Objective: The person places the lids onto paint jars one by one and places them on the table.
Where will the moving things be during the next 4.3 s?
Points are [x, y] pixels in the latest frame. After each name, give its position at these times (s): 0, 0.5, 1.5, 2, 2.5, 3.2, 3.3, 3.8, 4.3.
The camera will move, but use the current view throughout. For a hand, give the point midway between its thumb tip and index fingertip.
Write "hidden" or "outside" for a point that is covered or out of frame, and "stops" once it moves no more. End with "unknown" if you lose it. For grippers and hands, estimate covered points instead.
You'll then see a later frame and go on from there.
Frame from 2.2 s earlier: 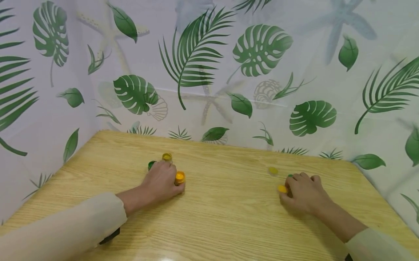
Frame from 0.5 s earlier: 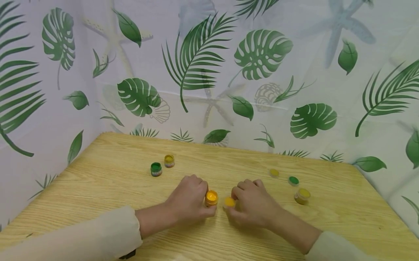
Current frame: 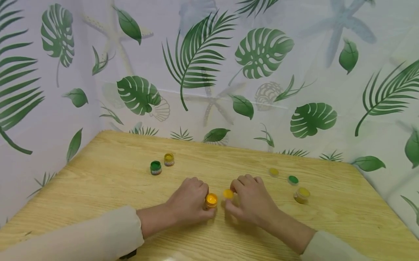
orange-yellow paint jar: [211, 201] [214, 204] [214, 209] [216, 209] [215, 209] [215, 209] [215, 209] [213, 203] [214, 203]
orange-yellow jar lid: [228, 194] [216, 199] [215, 205] [217, 206] [216, 206] [217, 206] [216, 206] [215, 200] [215, 199]
left hand: [215, 198] [217, 203] [218, 206] [220, 205] [217, 207] [218, 207] [219, 207] [218, 202] [218, 203]
right hand: [234, 192] [225, 196] [223, 202] [224, 201] [222, 202] [221, 203] [222, 203] [221, 198] [223, 198]

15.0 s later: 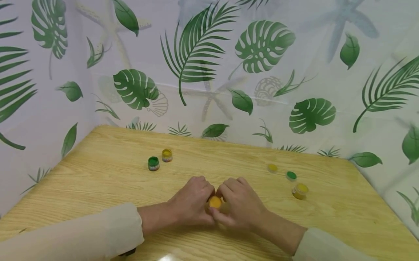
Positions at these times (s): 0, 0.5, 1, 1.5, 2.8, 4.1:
orange-yellow paint jar: [214, 204] [214, 206] [222, 203] [241, 197] [283, 187] [285, 188]
orange-yellow jar lid: [215, 202] [215, 204] [223, 200] [242, 194] [284, 184] [286, 185]
left hand: [221, 203] [221, 205] [215, 199] [195, 190] [158, 169] [163, 166]
right hand: [222, 197] [221, 199] [228, 196] [245, 190] [283, 181] [293, 169]

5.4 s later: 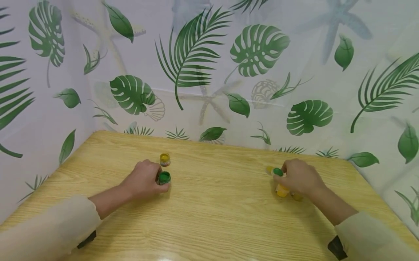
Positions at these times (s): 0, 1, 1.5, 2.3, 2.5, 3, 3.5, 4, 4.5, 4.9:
green paint jar: [164, 178] [194, 196] [205, 204] [205, 208] [204, 208] [205, 207] stops
green jar lid: [278, 172] [230, 199] [223, 200] [208, 204] stops
left hand: [173, 179] [201, 196] [210, 202] [210, 206] stops
right hand: [279, 172] [238, 196] [231, 197] [217, 200] [216, 202] [216, 200] [217, 200] [215, 196] [216, 198] [216, 200]

